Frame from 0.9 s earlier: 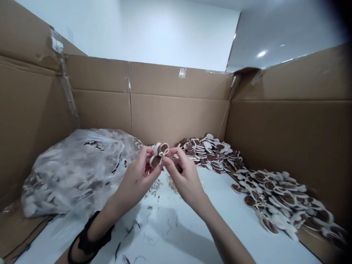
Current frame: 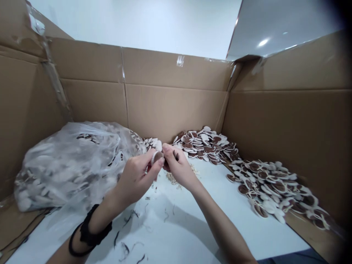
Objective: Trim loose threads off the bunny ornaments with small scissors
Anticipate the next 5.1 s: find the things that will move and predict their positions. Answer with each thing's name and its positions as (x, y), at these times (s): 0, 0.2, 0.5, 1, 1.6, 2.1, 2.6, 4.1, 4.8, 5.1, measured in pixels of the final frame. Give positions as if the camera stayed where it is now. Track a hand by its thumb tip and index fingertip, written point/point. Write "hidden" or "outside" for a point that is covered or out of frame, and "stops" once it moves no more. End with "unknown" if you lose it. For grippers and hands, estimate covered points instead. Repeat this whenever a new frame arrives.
small black thread scissors: (175, 155) (180, 164) (186, 183) (175, 179) (181, 179) (180, 178) (178, 218) (161, 162) (158, 173) (160, 170)
brown and white plush bunny ornament: (158, 158) (153, 169) (150, 184) (160, 172) (155, 174) (152, 188) hidden (150, 153) (142, 155) (144, 155)
small cream ribbon bow: (164, 164) (165, 169) (163, 183) (170, 169) (168, 178) (166, 187) hidden hidden hidden hidden
left hand: (160, 159)/(153, 173) (157, 162)/(150, 179) (147, 171)/(149, 186) (167, 179)/(150, 195) (166, 175)/(159, 193) (154, 177)/(162, 205) unknown
right hand: (163, 145)/(167, 162) (161, 156)/(169, 175) (165, 170)/(161, 198) (147, 185)/(171, 179) (162, 166)/(174, 187) (171, 172)/(175, 204) (188, 178)/(195, 204) (163, 168)/(162, 144) (154, 171)/(153, 174) (155, 169)/(154, 172)

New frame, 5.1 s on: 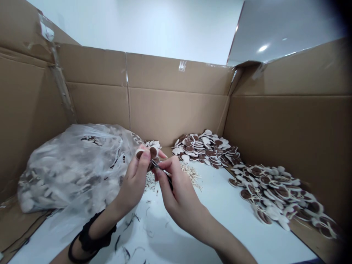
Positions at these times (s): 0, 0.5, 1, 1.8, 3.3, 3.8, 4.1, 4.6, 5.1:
small black thread scissors: (163, 173) (157, 169) (157, 171) (162, 172) (191, 174) (190, 174) (188, 183) (176, 172) (180, 165)
brown and white plush bunny ornament: (147, 158) (147, 162) (145, 163) (149, 166) (163, 175) (165, 170) (164, 172) (159, 165) (161, 162)
left hand: (148, 148)/(158, 157) (141, 152)/(156, 160) (138, 151)/(149, 165) (144, 152)/(151, 172) (151, 181)/(154, 187) (142, 175)/(156, 178) (152, 171)/(149, 173) (150, 159)/(151, 178) (147, 158)/(147, 174)
right hand: (159, 172)/(157, 174) (158, 168)/(162, 173) (159, 164)/(161, 171) (165, 167)/(168, 160) (170, 169)/(169, 159) (174, 165)/(173, 158) (171, 171)/(171, 163) (162, 165)/(165, 162) (165, 157)/(161, 162)

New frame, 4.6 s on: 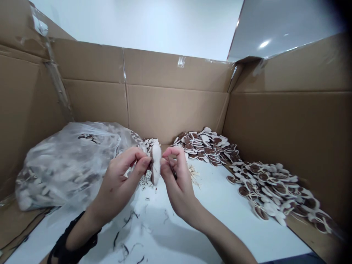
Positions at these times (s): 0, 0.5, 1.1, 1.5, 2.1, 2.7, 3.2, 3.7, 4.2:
small black thread scissors: (173, 170) (178, 163) (171, 164) (172, 161) (169, 161) (171, 155) (170, 168) (171, 156) (170, 162)
brown and white plush bunny ornament: (156, 163) (157, 160) (152, 176) (156, 173) (159, 176) (158, 167) (157, 162) (161, 155) (154, 167)
left hand: (147, 158)/(147, 176) (144, 156)/(143, 172) (141, 161)/(145, 162) (156, 155)/(147, 172) (158, 174)/(152, 186) (150, 158)/(149, 159) (148, 155)/(147, 167) (149, 171)/(145, 185) (145, 173)/(150, 172)
right hand: (159, 163)/(162, 160) (162, 155)/(158, 160) (157, 160)/(154, 149) (159, 151)/(155, 150) (154, 163)/(153, 154) (159, 154)/(157, 149) (151, 167)/(153, 153) (157, 155)/(165, 160) (152, 164)/(149, 147)

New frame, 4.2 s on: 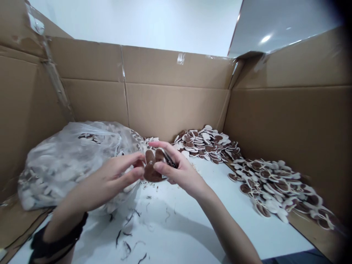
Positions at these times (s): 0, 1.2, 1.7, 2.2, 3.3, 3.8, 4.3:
small black thread scissors: (170, 161) hidden (298, 134) outside (174, 156) (177, 152) (173, 155)
brown and white plush bunny ornament: (155, 166) hidden (272, 107) hidden hidden hidden hidden
small cream ribbon bow: hidden hidden hidden hidden (161, 163) (161, 154) (161, 154)
left hand: (145, 171)/(150, 171) (128, 142)/(126, 152) (127, 160)/(128, 165) (119, 152)/(114, 162) (158, 157)/(159, 163) (165, 160)/(164, 159) (160, 158)/(158, 164)

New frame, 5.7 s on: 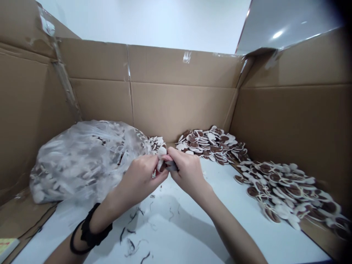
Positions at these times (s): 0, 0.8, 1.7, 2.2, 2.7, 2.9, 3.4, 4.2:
small black thread scissors: (172, 165) (183, 162) (183, 175) (203, 189) (201, 158) (167, 155) (170, 162) (175, 177)
brown and white plush bunny ornament: (162, 160) (165, 160) (167, 164) (168, 199) (157, 163) (145, 146) (149, 149) (159, 159)
left hand: (163, 167)/(159, 176) (164, 166)/(157, 181) (164, 171)/(159, 191) (168, 194)/(173, 220) (149, 158)/(153, 179) (143, 152)/(147, 164) (148, 153)/(149, 165) (159, 159)/(157, 175)
right hand: (169, 160)/(172, 166) (171, 151)/(175, 168) (164, 168)/(173, 179) (181, 191)/(195, 218) (188, 147)/(187, 167) (152, 154)/(157, 160) (149, 157)/(147, 162) (158, 171)/(168, 179)

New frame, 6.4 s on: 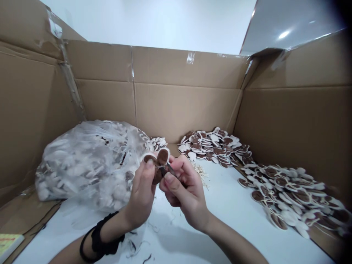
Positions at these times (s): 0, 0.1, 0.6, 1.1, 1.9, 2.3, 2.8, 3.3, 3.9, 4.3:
small black thread scissors: (167, 173) (165, 169) (171, 166) (167, 169) (174, 175) (180, 173) (188, 160) (187, 157) (179, 156) (180, 161)
brown and white plush bunny ornament: (157, 163) (156, 161) (161, 160) (161, 161) (156, 161) (159, 163) (165, 162) (169, 166) (171, 159) (163, 152)
left hand: (152, 157)/(164, 165) (152, 157)/(165, 164) (158, 156)/(165, 165) (156, 156)/(165, 161) (151, 154)/(161, 164) (151, 155)/(161, 161) (152, 158)/(162, 168) (164, 163)/(172, 171) (166, 167)/(166, 157) (161, 160)/(163, 155)
right hand: (167, 171)/(175, 179) (169, 165)/(175, 179) (171, 159)/(174, 153) (166, 162)/(170, 155) (174, 162)/(167, 152) (159, 171)/(168, 173) (172, 159)/(178, 166) (172, 158)/(176, 164) (169, 154)/(171, 159) (168, 158)/(167, 160)

